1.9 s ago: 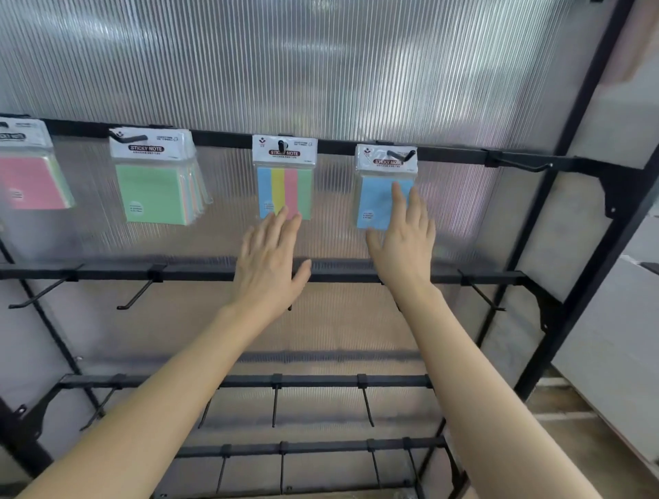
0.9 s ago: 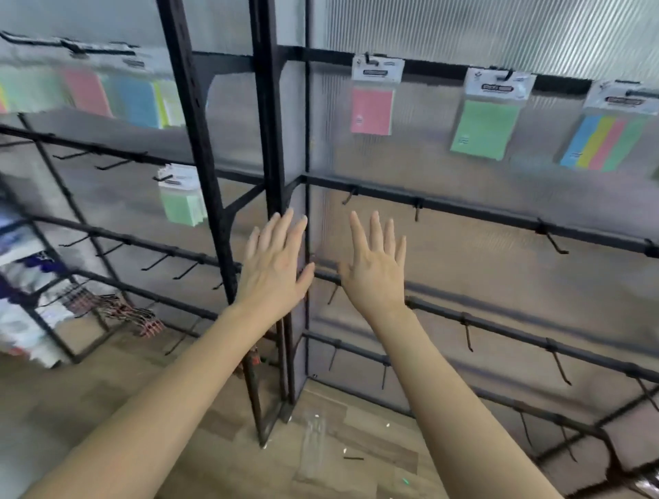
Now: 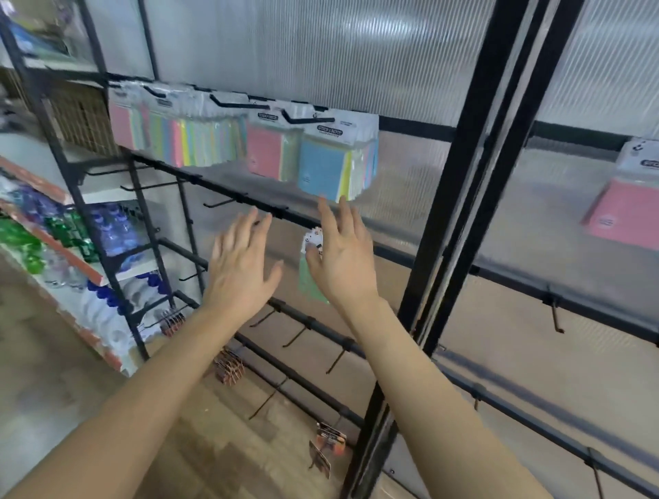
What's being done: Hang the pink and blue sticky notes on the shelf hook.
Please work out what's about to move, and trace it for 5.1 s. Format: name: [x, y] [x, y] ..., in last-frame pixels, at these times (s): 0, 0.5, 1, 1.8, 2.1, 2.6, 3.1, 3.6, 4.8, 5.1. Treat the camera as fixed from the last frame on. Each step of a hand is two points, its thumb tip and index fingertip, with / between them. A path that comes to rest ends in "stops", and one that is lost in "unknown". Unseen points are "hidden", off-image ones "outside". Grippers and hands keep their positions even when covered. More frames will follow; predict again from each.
pink sticky note pack: [265, 144] [265, 144] [265, 144] [261, 139] [249, 136] [223, 140] [217, 162] [303, 250] outside outside
blue sticky note pack: [322, 158] [322, 158] [322, 158] [322, 156] [315, 158] [298, 164] [283, 184] [364, 311] outside outside
left hand: [280, 257]/[265, 209] [263, 176]/[250, 138] [249, 127]/[258, 100] [257, 99]/[257, 107] [241, 98]/[248, 104] [222, 95]/[227, 101] [218, 110]/[227, 120] [307, 195]/[314, 207] outside/[657, 299] outside
right hand: [313, 243]/[323, 192] [324, 172]/[343, 129] [342, 134]/[349, 117] [347, 123]/[351, 126] [338, 116]/[339, 122] [328, 124]/[320, 128] [317, 138]/[313, 141] [422, 285]/[403, 280] outside outside

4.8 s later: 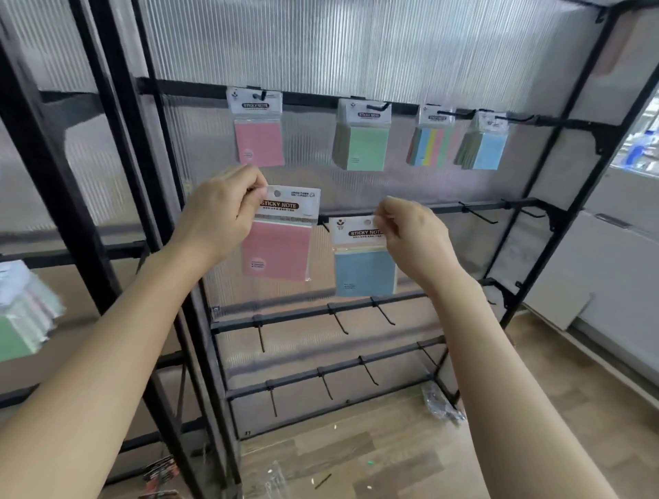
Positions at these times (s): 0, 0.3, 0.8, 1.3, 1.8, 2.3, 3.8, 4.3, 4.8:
pink sticky note pack: [280, 235] [274, 179] [270, 134] [262, 138] [256, 132] stops
blue sticky note pack: [364, 257] [344, 204] [327, 175] [325, 164] [322, 166] [329, 182] [518, 149] [499, 148] [483, 144]
left hand: [261, 186]/[260, 196] [256, 134]/[254, 144] [256, 89]/[256, 100] [251, 94]/[254, 104] [248, 89]/[243, 91] [272, 158]/[252, 115] [470, 174]/[465, 140] [466, 175]/[460, 141] [459, 176]/[451, 144]
right hand: [382, 212]/[380, 218] [358, 161]/[359, 167] [338, 132]/[338, 140] [333, 124]/[331, 130] [329, 132]/[330, 137] [339, 150]/[341, 157] [540, 114]/[531, 118] [525, 119]/[513, 124] [502, 119]/[511, 109]

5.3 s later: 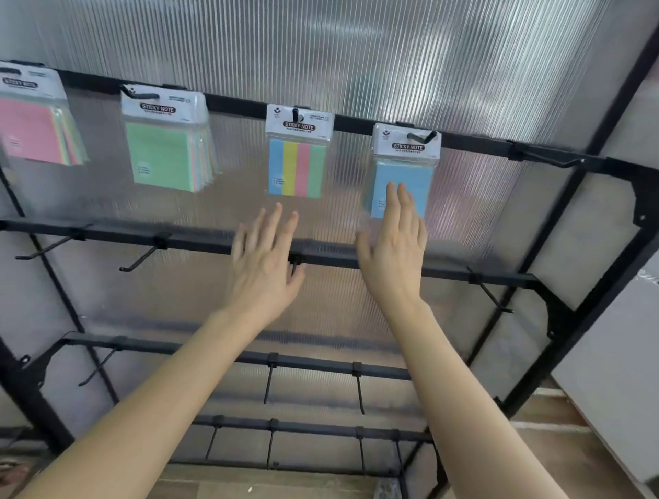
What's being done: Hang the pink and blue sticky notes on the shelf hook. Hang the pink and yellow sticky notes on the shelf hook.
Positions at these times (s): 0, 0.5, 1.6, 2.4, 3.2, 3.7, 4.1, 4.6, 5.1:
left hand: [304, 258]/[293, 207] [147, 310]/[125, 251] outside outside outside outside outside outside outside
right hand: [368, 233]/[393, 188] [206, 281]/[224, 228] outside outside outside outside outside outside outside

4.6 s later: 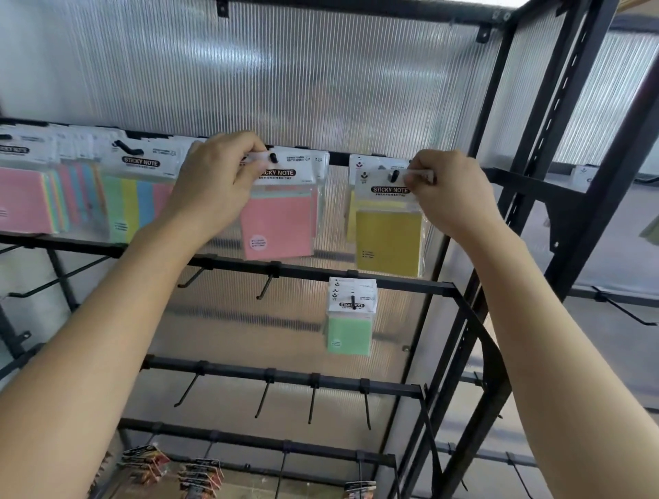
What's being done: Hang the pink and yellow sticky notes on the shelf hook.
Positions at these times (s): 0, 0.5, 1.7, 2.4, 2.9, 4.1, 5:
pink sticky note pack: [279, 209] [308, 245] outside outside [631, 210] [602, 209] [602, 209]
yellow sticky note pack: [390, 224] [387, 221] outside outside outside outside outside
left hand: [264, 153]/[261, 157] [302, 189]/[297, 195] outside outside [643, 171]/[637, 180] [609, 229]/[601, 187] outside
right hand: [413, 174]/[405, 182] [418, 168]/[419, 178] outside outside outside outside outside

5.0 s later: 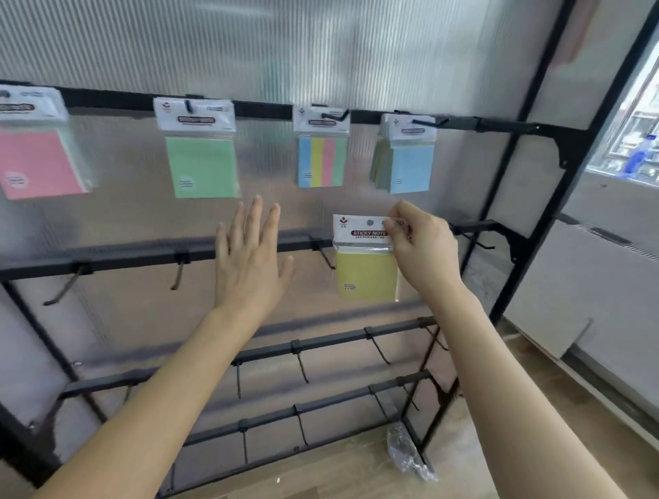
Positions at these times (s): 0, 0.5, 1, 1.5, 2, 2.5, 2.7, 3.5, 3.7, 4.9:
yellow sticky note pack: [366, 259] [458, 252] [466, 208] [512, 183] [516, 165] [471, 153] [479, 156] [483, 155] [483, 155] hidden
left hand: [290, 248]/[271, 195] [384, 239]/[370, 188] [411, 212]/[405, 165] [448, 203]/[445, 159] [463, 205]/[453, 164] [449, 205]/[439, 166] [444, 208]/[432, 170] [412, 285]/[391, 249] [382, 315]/[357, 277] outside
right hand: [392, 216]/[393, 225] [480, 211]/[483, 224] [489, 176]/[488, 185] [533, 147]/[532, 154] [536, 126]/[530, 131] [493, 124]/[485, 128] [496, 131]/[505, 118] [434, 258]/[432, 218] [396, 289]/[391, 244] outside

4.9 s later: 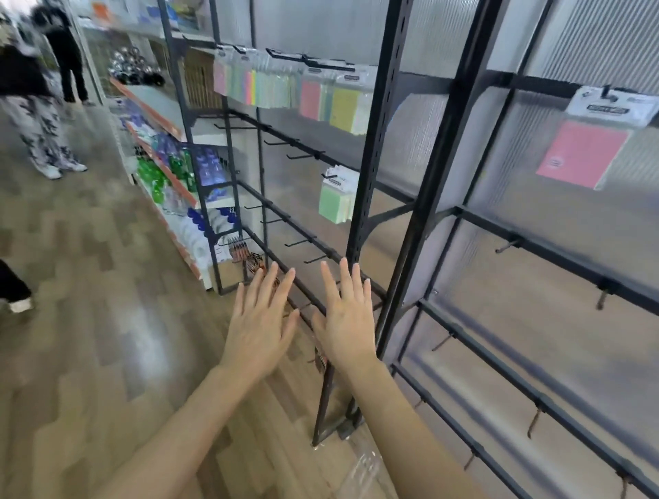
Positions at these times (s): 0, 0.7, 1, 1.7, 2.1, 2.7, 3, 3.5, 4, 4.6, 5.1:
pink sticky note pack: [310, 95] [310, 95] [310, 95] [310, 95] [313, 91] [298, 86] [275, 86] [263, 89] [308, 134] [417, 188] [489, 196]
yellow sticky note pack: [345, 103] [345, 103] [345, 103] [345, 103] [348, 99] [338, 98] [319, 97] [301, 98] [347, 151] [481, 232] [581, 252]
left hand: [296, 305]/[290, 269] [266, 188]/[264, 159] [271, 142]/[274, 116] [306, 78]/[313, 57] [307, 62]/[314, 60] [293, 58]/[300, 59] [277, 51]/[281, 55] [267, 51]/[271, 55] [316, 95]/[314, 101] [434, 133]/[429, 142] [512, 139]/[508, 149]
right hand: [314, 304]/[323, 259] [286, 196]/[301, 166] [299, 157]/[317, 131] [349, 88]/[366, 59] [358, 69]/[367, 63] [351, 69]/[351, 75] [332, 69]/[331, 71] [312, 64]/[317, 64] [366, 118]/[366, 121] [541, 190]/[540, 194] outside

